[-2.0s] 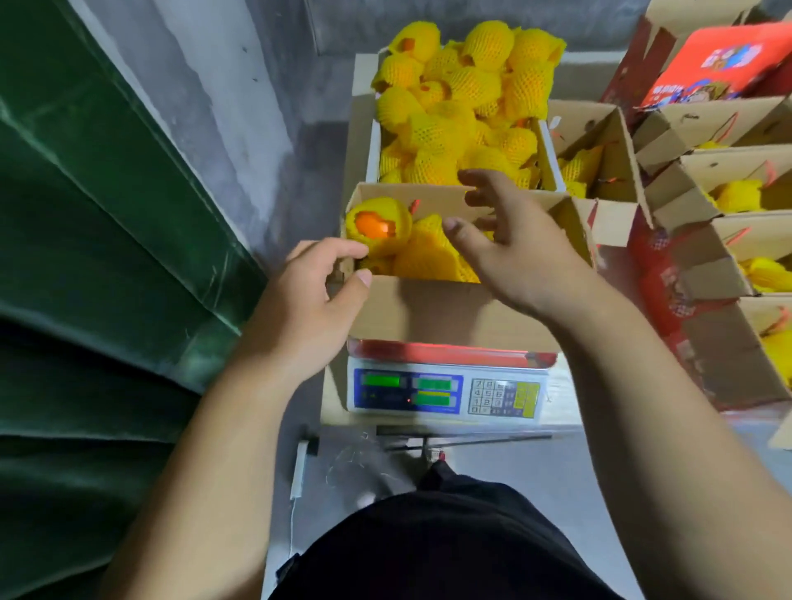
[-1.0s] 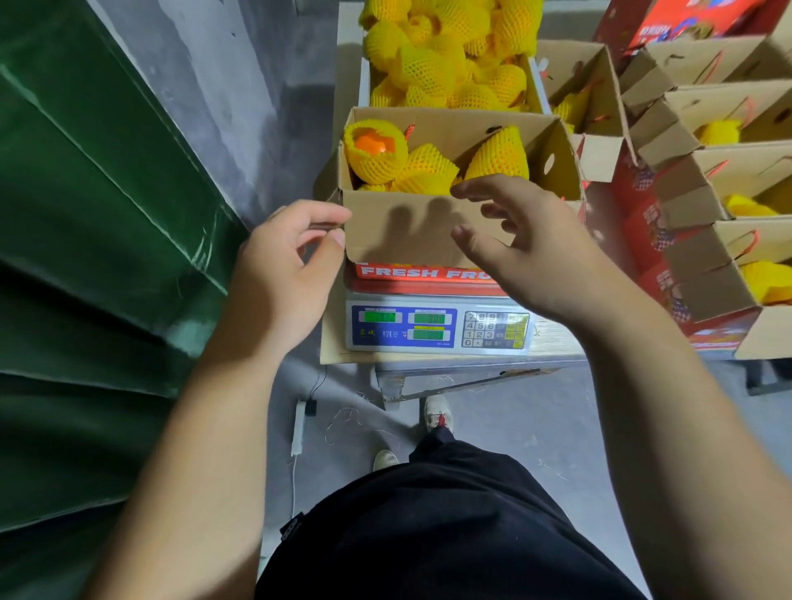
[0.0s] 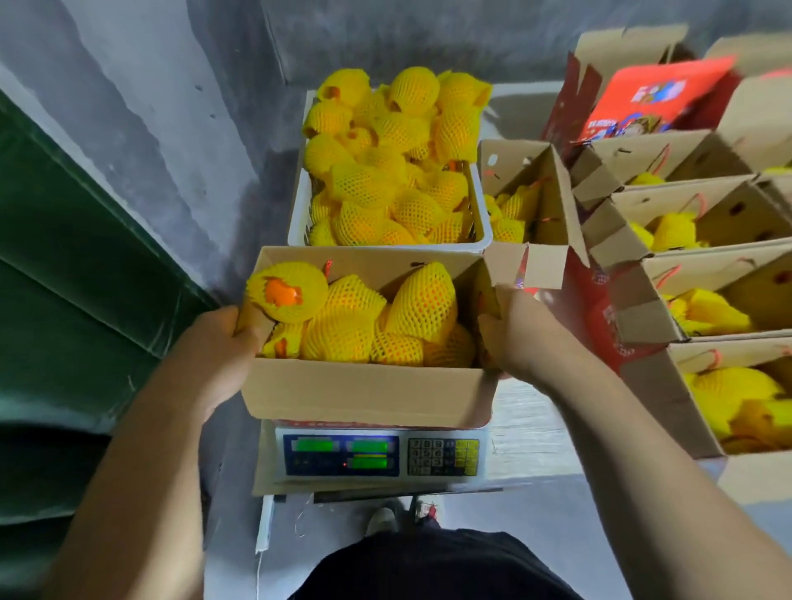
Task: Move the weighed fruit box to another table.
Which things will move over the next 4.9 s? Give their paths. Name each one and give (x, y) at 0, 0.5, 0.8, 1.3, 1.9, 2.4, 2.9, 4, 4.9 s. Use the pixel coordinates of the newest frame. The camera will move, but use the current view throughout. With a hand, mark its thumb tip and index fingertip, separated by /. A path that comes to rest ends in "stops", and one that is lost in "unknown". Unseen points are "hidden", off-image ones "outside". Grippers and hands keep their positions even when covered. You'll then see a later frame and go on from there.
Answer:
open cardboard fruit box: (374, 334) (543, 384) outside outside outside outside outside outside outside
left hand: (274, 311)/(262, 348) (380, 338)/(373, 348) (692, 350)/(672, 373) outside outside outside outside outside outside
right hand: (492, 319)/(487, 326) (779, 403)/(787, 447) outside outside outside outside outside outside outside

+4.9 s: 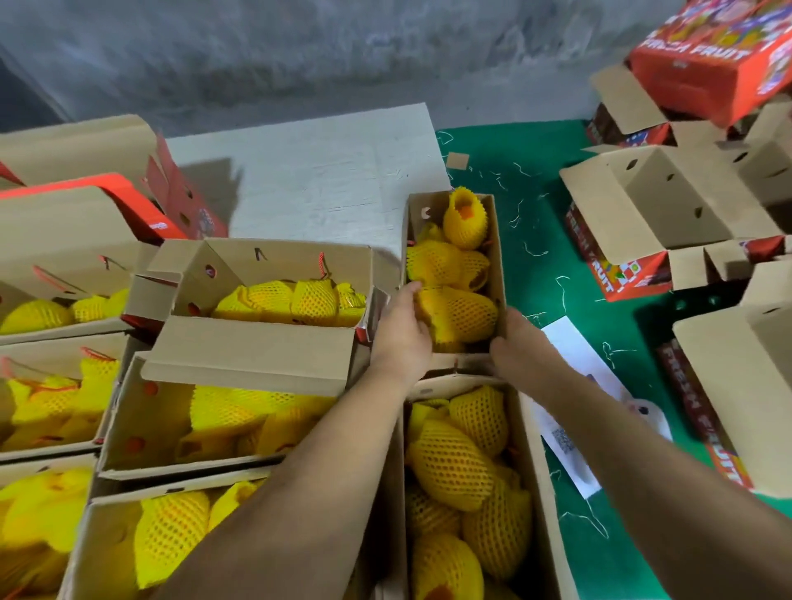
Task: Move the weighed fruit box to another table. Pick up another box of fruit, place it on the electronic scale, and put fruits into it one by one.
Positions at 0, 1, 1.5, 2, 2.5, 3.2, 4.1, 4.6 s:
open cardboard fruit box: (452, 278) (368, 335) (368, 335) (368, 335) hidden hidden hidden hidden
open cardboard fruit box: (217, 544) (226, 581) outside outside hidden outside outside outside
left hand: (415, 321)/(422, 279) outside/(60, 546) outside outside unknown
right hand: (503, 345)/(495, 324) (325, 549)/(325, 509) outside outside unknown

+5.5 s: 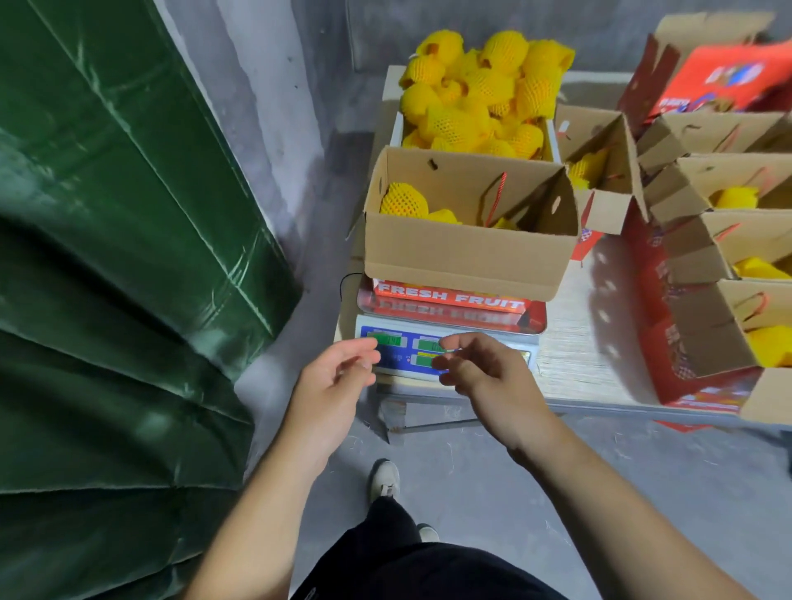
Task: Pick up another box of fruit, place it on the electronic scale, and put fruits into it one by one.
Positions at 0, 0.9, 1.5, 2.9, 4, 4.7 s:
fruit in yellow foam net: (448, 125) (448, 125) (444, 158) (433, 194) hidden (444, 252)
fruit in yellow foam net: (493, 148) (493, 148) (496, 165) (467, 179) (475, 238) (475, 238)
left hand: (362, 359)/(376, 340) (475, 105)/(485, 94) (463, 155)/(460, 114) (456, 151)/(447, 152) (378, 197)/(402, 189) (472, 106)/(482, 99)
right hand: (455, 360)/(443, 351) (507, 125)/(506, 110) (499, 166)/(501, 136) (468, 133)/(456, 130) (411, 206)/(412, 184) (484, 120)/(478, 95)

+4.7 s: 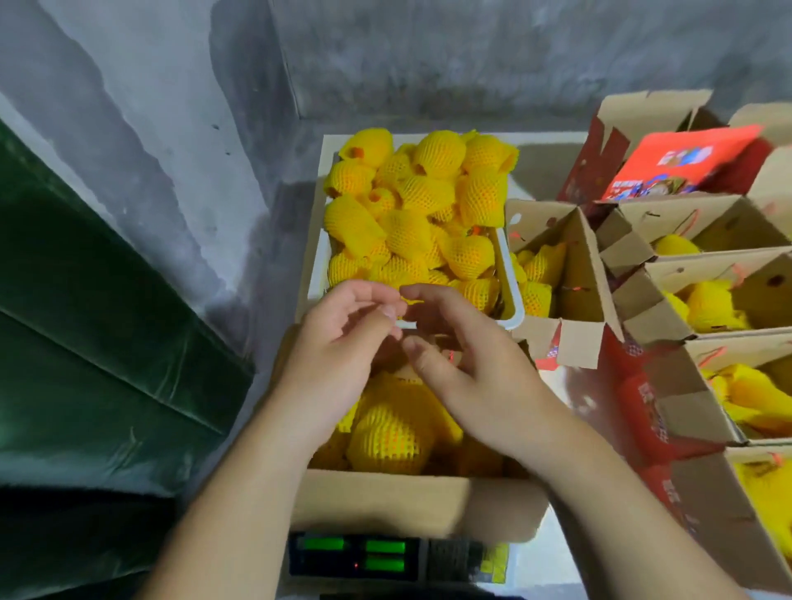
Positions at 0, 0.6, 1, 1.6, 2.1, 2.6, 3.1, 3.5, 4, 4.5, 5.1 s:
fruit in yellow foam net: (354, 226) (353, 223) (349, 249) (324, 275) (279, 432) (306, 522) (215, 547) (388, 334) (372, 377) stops
fruit in yellow foam net: (481, 198) (472, 202) (474, 211) (483, 218) (482, 434) stops
left hand: (392, 307)/(405, 298) (378, 220)/(352, 200) (377, 237)/(330, 214) (325, 245)/(316, 260) (147, 481)/(249, 420) outside/(269, 563) outside outside outside outside (297, 412)/(312, 389)
right hand: (408, 338)/(398, 295) (457, 216)/(474, 190) (459, 229)/(468, 196) (457, 228)/(480, 189) (381, 459)/(423, 368) outside/(293, 553) outside (259, 535)/(362, 414) outside/(275, 500) outside/(259, 557) (373, 399)/(379, 356)

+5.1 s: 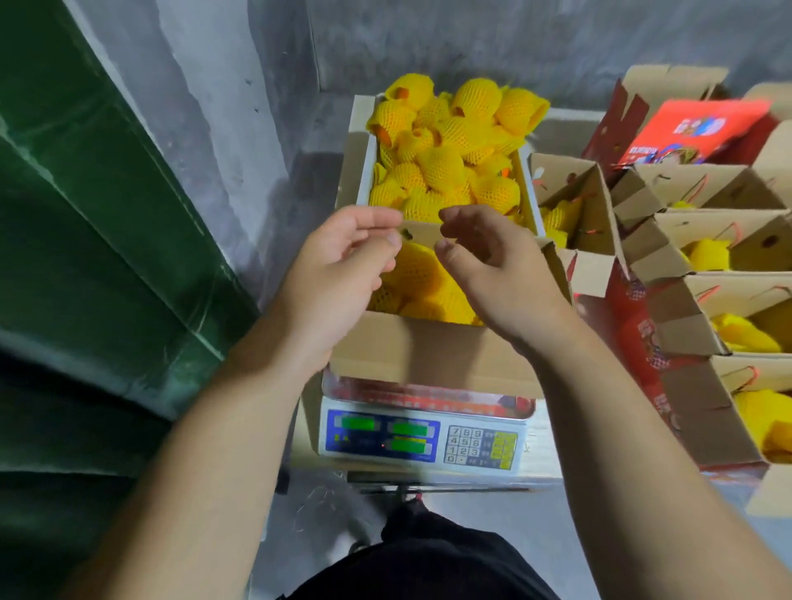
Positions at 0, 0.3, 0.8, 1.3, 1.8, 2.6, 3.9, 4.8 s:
fruit in yellow foam net: (476, 100) (476, 100) (480, 96) (471, 118) (481, 140) (499, 278) stops
fruit in yellow foam net: (521, 110) (521, 110) (518, 105) (507, 110) (551, 93) (648, 377) (424, 286) (398, 296)
left hand: (389, 232)/(402, 214) (444, 175)/(454, 165) (482, 101)/(478, 73) (490, 131)/(480, 92) (532, 128)/(501, 98) (424, 187)/(394, 185) (240, 416)/(277, 378) (292, 395)/(316, 367)
right hand: (440, 242)/(443, 216) (521, 163)/(539, 131) (516, 100)/(540, 90) (498, 133)/(524, 99) (541, 103)/(552, 75) (661, 354)/(700, 316) (402, 318)/(442, 246) (355, 363)/(356, 286)

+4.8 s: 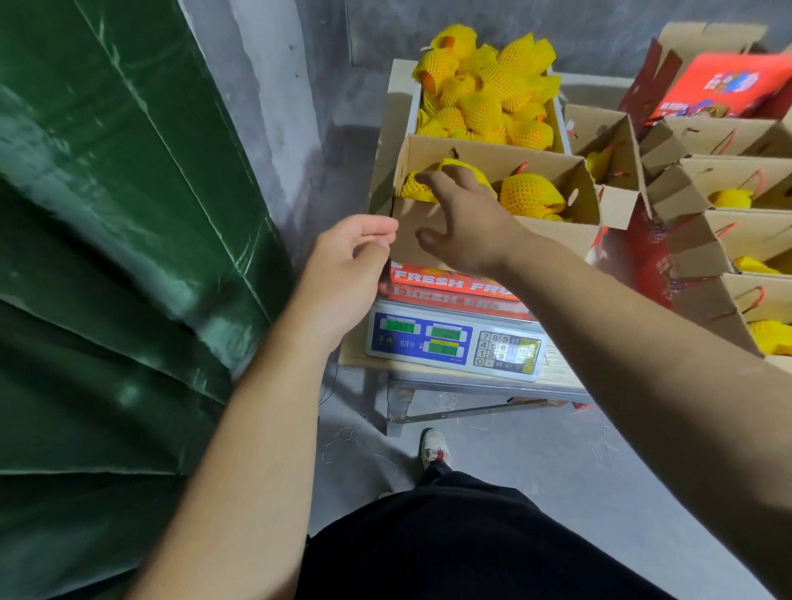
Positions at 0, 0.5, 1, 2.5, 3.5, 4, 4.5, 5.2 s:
fruit in yellow foam net: (481, 113) (481, 113) (486, 114) (418, 147) (392, 237) (435, 255) (562, 212) hidden
fruit in yellow foam net: (530, 135) (530, 135) (529, 135) (497, 189) (525, 198) (525, 198) (525, 198) hidden
left hand: (378, 234)/(397, 214) (434, 165)/(457, 143) (500, 92)/(486, 81) (458, 97)/(425, 101) (409, 189)/(392, 204) (454, 229)/(420, 205) (383, 228)/(380, 207) (373, 226)/(375, 212)
right hand: (417, 235)/(419, 174) (477, 177)/(479, 137) (524, 146)/(542, 115) (477, 191)/(477, 208) (472, 214)/(497, 185) (443, 268)/(460, 219) (585, 188)/(574, 186) (409, 197)/(437, 126)

